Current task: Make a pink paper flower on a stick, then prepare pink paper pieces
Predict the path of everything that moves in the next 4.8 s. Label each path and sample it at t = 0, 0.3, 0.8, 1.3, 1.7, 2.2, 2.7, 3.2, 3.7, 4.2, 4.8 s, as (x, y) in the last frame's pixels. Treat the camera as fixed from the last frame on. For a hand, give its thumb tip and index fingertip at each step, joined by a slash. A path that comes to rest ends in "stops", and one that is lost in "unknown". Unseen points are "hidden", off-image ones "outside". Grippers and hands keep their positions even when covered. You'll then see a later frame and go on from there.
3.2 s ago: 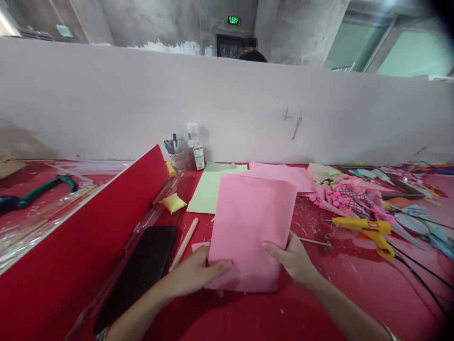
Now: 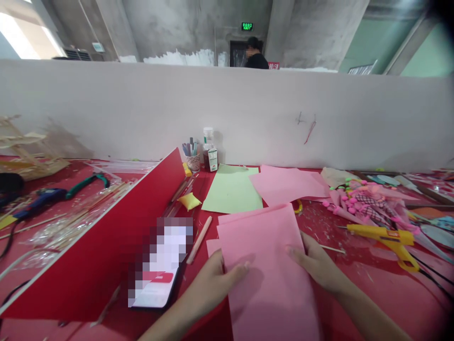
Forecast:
left hand: (249, 261)/(251, 250) (248, 250)/(249, 249) (253, 252)/(255, 256) (259, 257)/(259, 254) (257, 260)/(259, 257) (256, 259)/(260, 259) (255, 258)/(259, 257) (257, 260)/(260, 277) (257, 262)/(267, 269) (259, 266)/(264, 258) (259, 270)/(262, 264)
right hand: (285, 244)/(276, 232) (288, 243)/(276, 234) (287, 238)/(277, 232) (285, 238)/(277, 233) (284, 240)/(277, 236) (284, 240)/(276, 239) (282, 239)/(273, 239) (281, 237)/(274, 233) (287, 250)/(282, 252) (289, 244)/(288, 260) (286, 243)/(281, 249)

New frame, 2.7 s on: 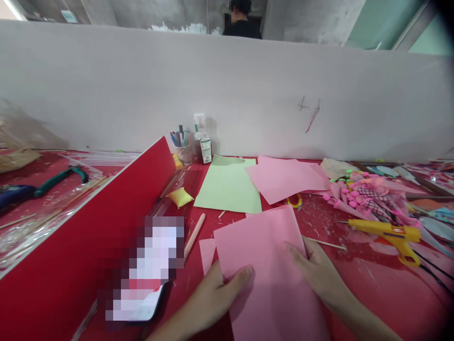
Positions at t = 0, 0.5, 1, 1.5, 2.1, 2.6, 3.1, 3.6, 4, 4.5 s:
left hand: (253, 266)/(256, 261) (255, 269)/(259, 285) (255, 273)/(266, 276) (258, 278)/(262, 262) (257, 280)/(261, 269) (258, 275)/(262, 268) (255, 273)/(261, 265) (256, 273)/(262, 269) (256, 269)/(262, 265) (255, 263)/(259, 258)
right hand: (283, 243)/(272, 240) (282, 240)/(274, 233) (289, 254)/(282, 255) (291, 247)/(288, 263) (287, 246)/(280, 250) (289, 242)/(285, 252) (289, 243)/(299, 262) (288, 243)/(285, 255) (288, 243)/(296, 261) (296, 230)/(309, 250)

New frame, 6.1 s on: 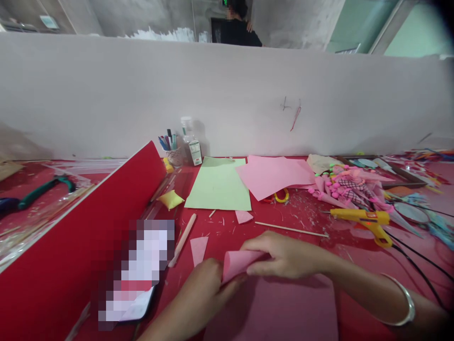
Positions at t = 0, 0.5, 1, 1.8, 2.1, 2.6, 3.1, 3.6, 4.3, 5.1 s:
pink paper sheet: (270, 298) (274, 295) (268, 293) (269, 300) (267, 306) (271, 304) (256, 291) (255, 289) (257, 291) (253, 278)
right hand: (252, 270)/(254, 269) (247, 255)/(271, 253) (242, 243)/(245, 252) (237, 262)/(254, 269) (233, 280)/(245, 282) (239, 272)/(250, 275) (273, 250)/(287, 257) (282, 252)/(288, 260) (279, 244)/(287, 254) (284, 235)/(286, 244)

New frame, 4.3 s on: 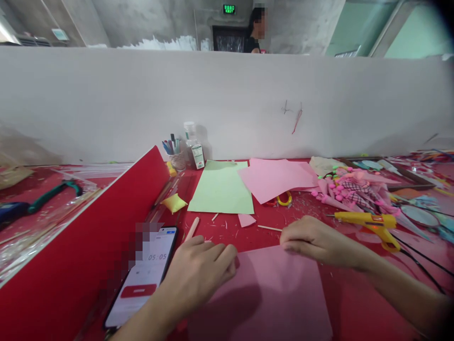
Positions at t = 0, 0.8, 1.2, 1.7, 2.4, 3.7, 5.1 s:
pink paper sheet: (261, 296) (257, 283) (253, 294) (254, 294) (246, 287) (262, 291) (230, 301)
left hand: (226, 253)/(222, 266) (222, 258)/(214, 261) (242, 266)/(228, 288) (224, 259)/(211, 284) (222, 251)/(208, 268) (233, 249)/(221, 263) (233, 250)/(233, 254)
right hand: (283, 248)/(291, 258) (288, 239)/(289, 248) (255, 264)/(254, 270) (286, 242)/(285, 251) (263, 245)/(262, 245) (270, 244)/(270, 250) (249, 255)/(254, 260)

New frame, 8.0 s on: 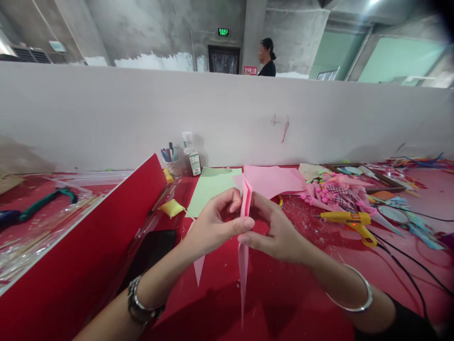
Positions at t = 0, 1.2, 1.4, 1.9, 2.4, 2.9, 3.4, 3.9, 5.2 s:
pink paper sheet: (245, 237) (252, 274) (253, 274) (251, 280) (253, 283) (250, 277) (299, 285) (291, 279) (242, 214)
pink paper half-sheet: hidden hidden hidden hidden hidden hidden (218, 263) (210, 281) (210, 281)
left hand: (253, 218)/(237, 215) (233, 232)/(239, 226) (235, 234)/(241, 225) (240, 234)/(243, 223) (241, 238)/(244, 224) (242, 258)/(244, 235) (242, 259)/(245, 236) (251, 295)/(252, 247) (222, 233)/(225, 233)
right hand: (237, 236)/(236, 213) (291, 223)/(293, 230) (292, 233)/(290, 226) (294, 255)/(291, 234) (303, 258)/(301, 243) (307, 279)/(303, 257) (323, 297)/(314, 284) (322, 280)/(314, 271) (273, 214)/(277, 196)

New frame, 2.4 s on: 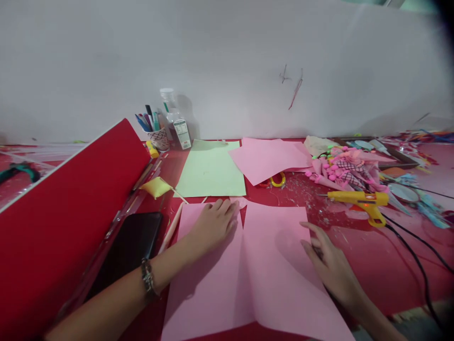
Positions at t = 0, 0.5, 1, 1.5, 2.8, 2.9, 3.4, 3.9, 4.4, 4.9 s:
pink paper sheet: (248, 268) (245, 262) (297, 266) (291, 263) (237, 196) (243, 212) (226, 233) (231, 251) (241, 236) (239, 236)
pink paper half-sheet: hidden hidden (207, 258) (191, 296) stops
left hand: (236, 222)/(240, 205) (237, 243)/(239, 218) (237, 244)/(240, 218) (247, 288)/(250, 234) (212, 220)/(217, 217) (212, 219)/(217, 219) (200, 213)/(218, 213) (219, 228)/(210, 246) (239, 248)/(247, 263) (240, 252)/(244, 265)
right hand: (305, 242)/(303, 225) (308, 264)/(304, 239) (323, 280)/(313, 266) (328, 268)/(317, 255) (278, 197)/(282, 174) (275, 193)/(275, 175) (256, 239)/(225, 228) (249, 241)/(239, 211) (248, 225)/(243, 220) (246, 232)/(240, 223)

